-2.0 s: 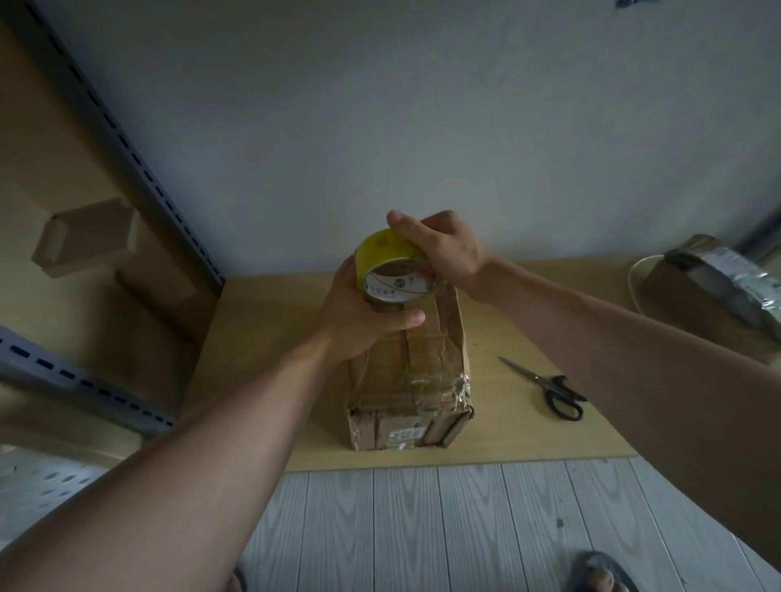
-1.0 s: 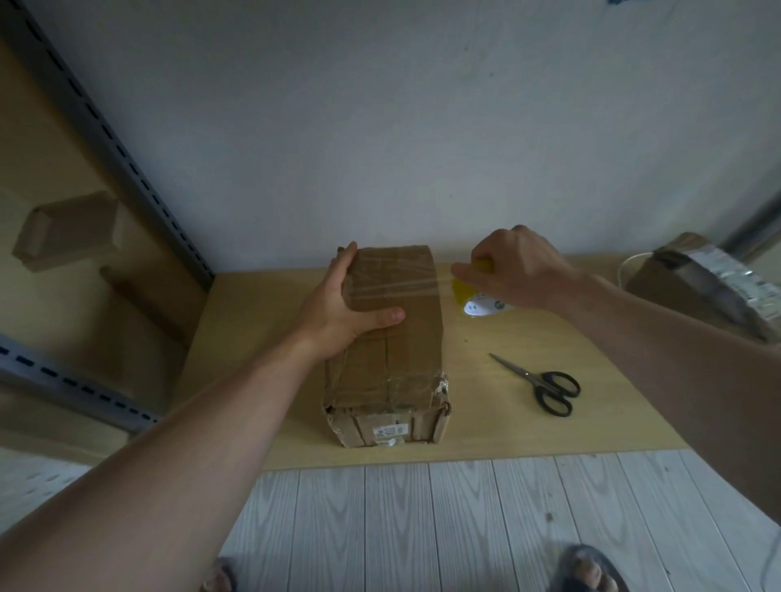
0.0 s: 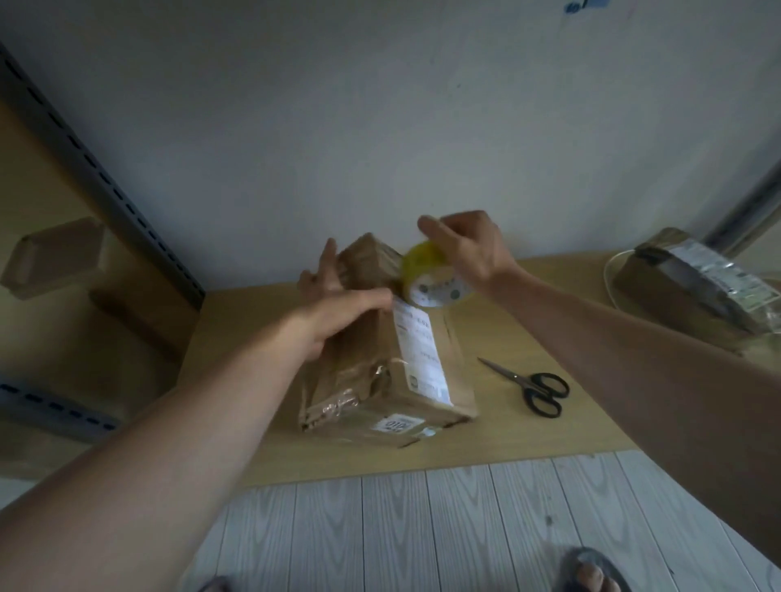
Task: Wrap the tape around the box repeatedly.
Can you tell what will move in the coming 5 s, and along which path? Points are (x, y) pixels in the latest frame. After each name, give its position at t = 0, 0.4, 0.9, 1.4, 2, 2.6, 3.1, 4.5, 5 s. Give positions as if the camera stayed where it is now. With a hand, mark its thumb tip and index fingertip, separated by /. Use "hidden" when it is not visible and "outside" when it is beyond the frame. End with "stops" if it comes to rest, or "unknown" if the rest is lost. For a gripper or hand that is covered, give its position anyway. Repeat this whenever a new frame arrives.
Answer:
cardboard box: (384, 348) (392, 369) (391, 362) (392, 361) (393, 361) (395, 362) (405, 356) (424, 352) (430, 353)
yellow tape roll: (434, 275) (362, 293) (449, 277) (479, 290) (482, 296) (474, 317) (484, 294) (496, 280) (485, 306)
left hand: (391, 310)/(328, 250) (386, 365)/(359, 280) (383, 362)/(332, 279) (382, 366)/(334, 279) (384, 366)/(339, 279) (435, 328)/(368, 273) (459, 320)/(383, 255) (412, 340)/(371, 258) (428, 324)/(368, 254)
right hand: (419, 223)/(446, 256) (344, 249)/(384, 279) (413, 240)/(455, 263) (440, 277)/(475, 287) (447, 283)/(483, 295) (446, 295)/(480, 320) (465, 260)/(477, 289) (470, 262)/(504, 276) (457, 281)/(493, 303)

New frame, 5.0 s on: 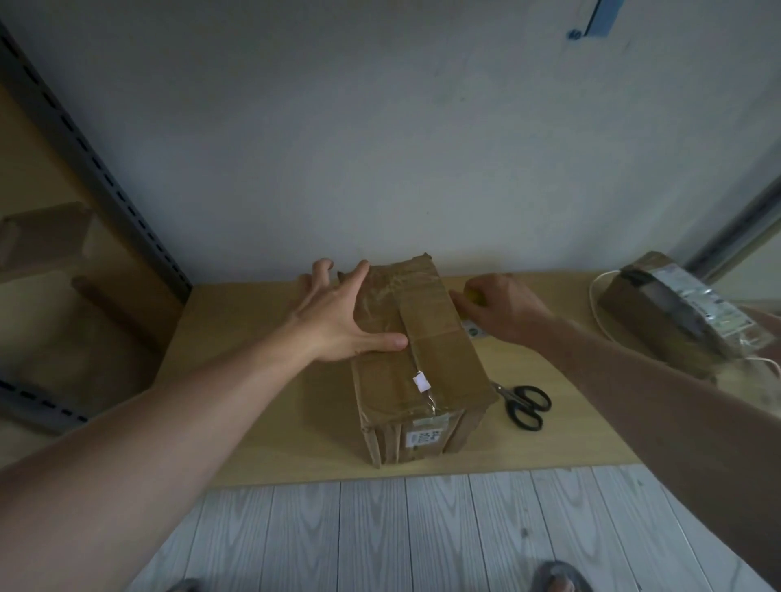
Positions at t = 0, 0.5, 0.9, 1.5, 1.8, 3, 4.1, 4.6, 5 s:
cardboard box: (417, 360) (344, 373) (317, 380) (358, 393) (360, 397) (368, 391) (389, 375) (415, 368) (414, 364)
yellow tape roll: (475, 316) (408, 316) (357, 301) (334, 316) (344, 313) (466, 358) (466, 315) (405, 285) (489, 293)
left hand: (418, 331)/(362, 258) (377, 321)/(331, 261) (319, 344)/(278, 261) (334, 381)/(317, 303) (347, 378)/(329, 286) (350, 382)/(329, 295) (434, 335)/(372, 260) (425, 340)/(391, 263) (420, 342)/(385, 263)
right hand: (449, 290)/(482, 314) (379, 285)/(420, 303) (327, 266)/(358, 284) (293, 299)/(335, 302) (327, 264)/(367, 289) (427, 340)/(477, 348) (448, 291)/(463, 310) (393, 241)/(410, 285) (468, 245)/(518, 264)

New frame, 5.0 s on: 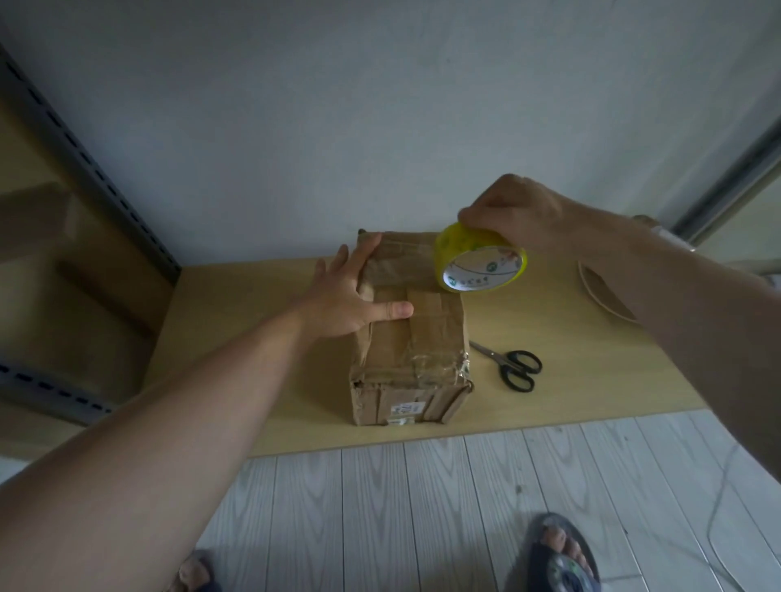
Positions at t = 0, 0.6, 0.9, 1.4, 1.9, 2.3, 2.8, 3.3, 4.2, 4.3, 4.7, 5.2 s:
cardboard box: (409, 332) (404, 331) (397, 332) (358, 323) (378, 343) (377, 338) (379, 337) (381, 339) (351, 324) (340, 324) (304, 336) (355, 333)
yellow tape roll: (480, 258) (494, 301) (471, 311) (398, 267) (368, 284) (467, 270) (492, 307) (462, 328) (415, 272) (399, 266) (297, 259) (355, 260)
left hand: (414, 309)/(376, 234) (409, 310)/(371, 237) (464, 301)/(390, 225) (350, 292)/(326, 228) (387, 340)/(361, 250) (380, 343)/(338, 257) (381, 345)/(338, 256) (396, 316)/(351, 256) (358, 310)/(314, 236) (338, 308)/(302, 240) (264, 321)/(278, 274) (360, 325)/(338, 246)
right hand: (458, 210)/(508, 226) (470, 281)/(512, 300) (454, 286)/(478, 311) (380, 219)/(414, 249) (359, 233)/(393, 278) (430, 223)/(478, 251) (462, 291)/(508, 305) (434, 306)/(468, 328) (381, 240)/(413, 258) (362, 227)/(391, 248) (299, 208)/(316, 249) (343, 212)/(378, 253)

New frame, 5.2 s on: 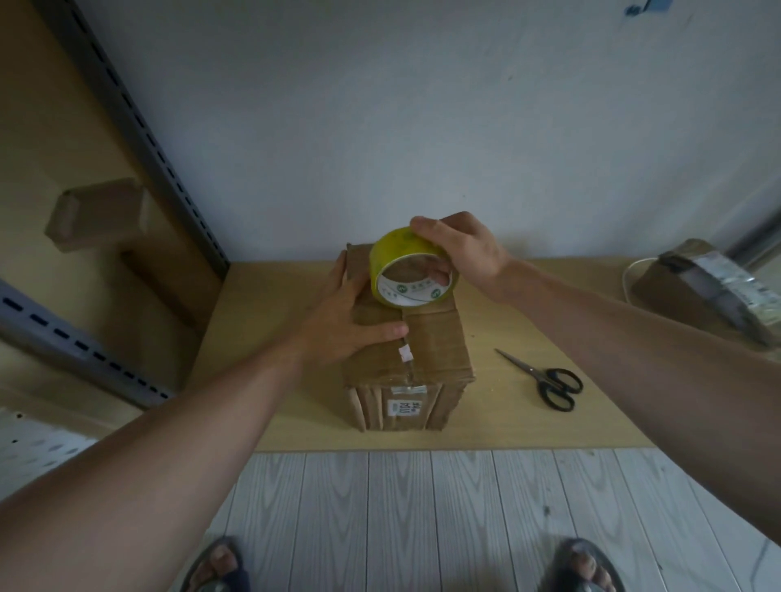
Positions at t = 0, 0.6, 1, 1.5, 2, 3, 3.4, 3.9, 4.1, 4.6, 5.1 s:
cardboard box: (405, 338) (405, 333) (404, 333) (430, 334) (384, 331) (388, 350) stops
yellow tape roll: (412, 267) (504, 294) (477, 317) (507, 313) (442, 292) (373, 302) (425, 297) (490, 312) (484, 317) (485, 310) (488, 293)
left hand: (412, 331)/(393, 252) (408, 332)/(386, 259) (407, 331)/(387, 262) (476, 305)/(404, 248) (337, 285)/(330, 265) (382, 347)/(360, 297) (382, 351)/(349, 282) (384, 353)/(351, 282) (384, 350)/(351, 282) (377, 335)/(366, 283) (377, 338)/(350, 277)
right hand: (405, 220)/(435, 262) (467, 274)/(506, 293) (460, 293)/(500, 315) (483, 293)/(523, 309) (395, 250)/(442, 267) (347, 270)/(395, 290) (414, 260)/(454, 281) (464, 288)/(508, 305) (464, 294)/(509, 310) (467, 287)/(509, 305) (468, 277)/(515, 289)

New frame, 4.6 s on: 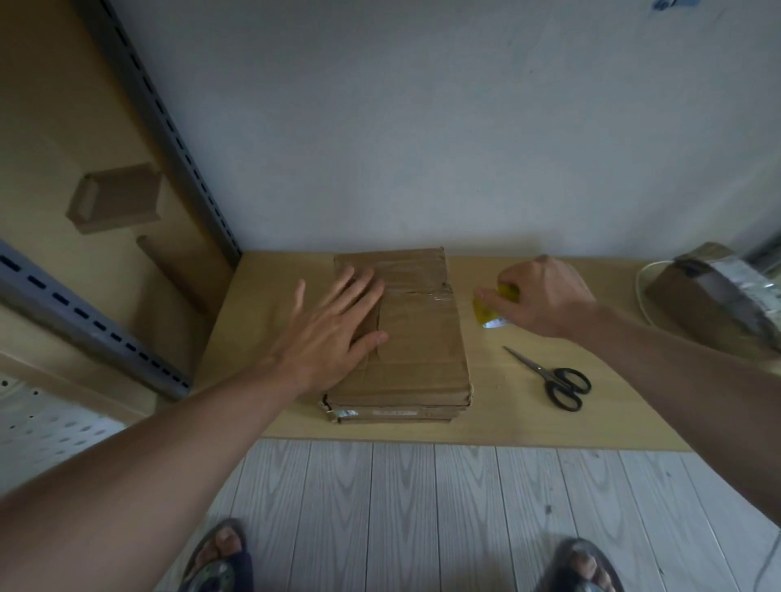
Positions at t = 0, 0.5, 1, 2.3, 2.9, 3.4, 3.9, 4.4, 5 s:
cardboard box: (397, 336) (397, 336) (398, 336) (478, 335) (468, 327) (473, 327) (441, 330) (388, 324) (437, 346)
yellow tape roll: (495, 306) (499, 289) (484, 325) (495, 269) (545, 265) (563, 297) (506, 322) (441, 292) (428, 297)
left hand: (386, 327)/(377, 275) (387, 329)/(362, 269) (394, 336)/(375, 269) (450, 306)/(435, 238) (488, 326)/(442, 244) (481, 328)/(447, 245) (515, 300)/(458, 224) (395, 297)/(375, 220) (442, 358)/(423, 299)
right hand: (478, 283)/(520, 302) (480, 273)/(527, 286) (465, 304)/(500, 329) (497, 202)/(527, 239) (517, 219)/(566, 235) (535, 271)/(578, 288) (488, 294)/(515, 314) (430, 247)/(465, 275) (414, 257)/(444, 295)

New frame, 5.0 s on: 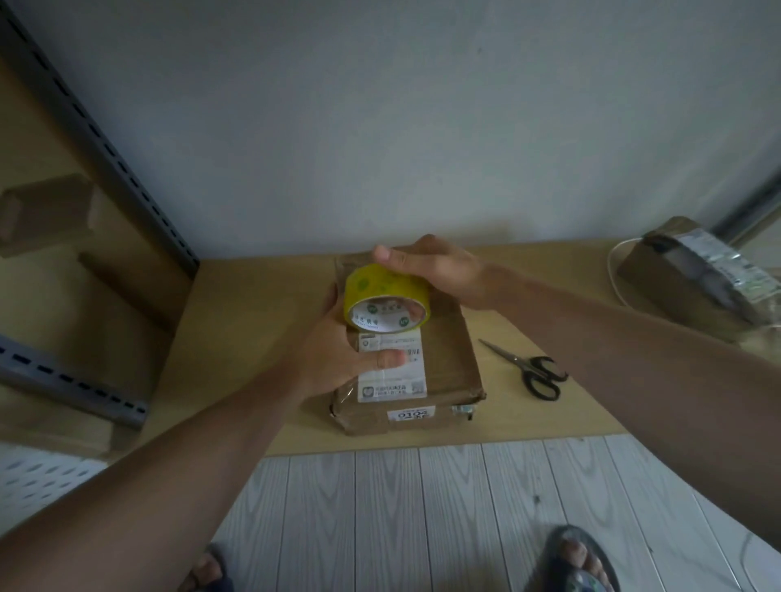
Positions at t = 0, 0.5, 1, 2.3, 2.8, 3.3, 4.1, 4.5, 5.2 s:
cardboard box: (405, 348) (405, 337) (406, 338) (409, 329) (401, 326) (374, 335) (367, 326) (370, 325) (399, 313)
yellow tape roll: (387, 298) (537, 269) (529, 315) (503, 315) (486, 319) (380, 266) (466, 299) (449, 325) (470, 291)
left hand: (409, 360)/(388, 298) (405, 357)/(365, 269) (406, 356)/(365, 269) (485, 331)/(422, 263) (466, 324)/(388, 255) (359, 324)/(340, 247) (366, 323)/(324, 242) (368, 326)/(336, 242) (429, 305)/(364, 233)
right hand: (368, 256)/(404, 295) (469, 235)/(523, 257) (499, 294)/(553, 309) (474, 287)/(520, 306) (464, 281)/(500, 303) (348, 205)/(415, 235) (437, 270)/(486, 284) (430, 296)/(468, 321) (462, 246)/(498, 276)

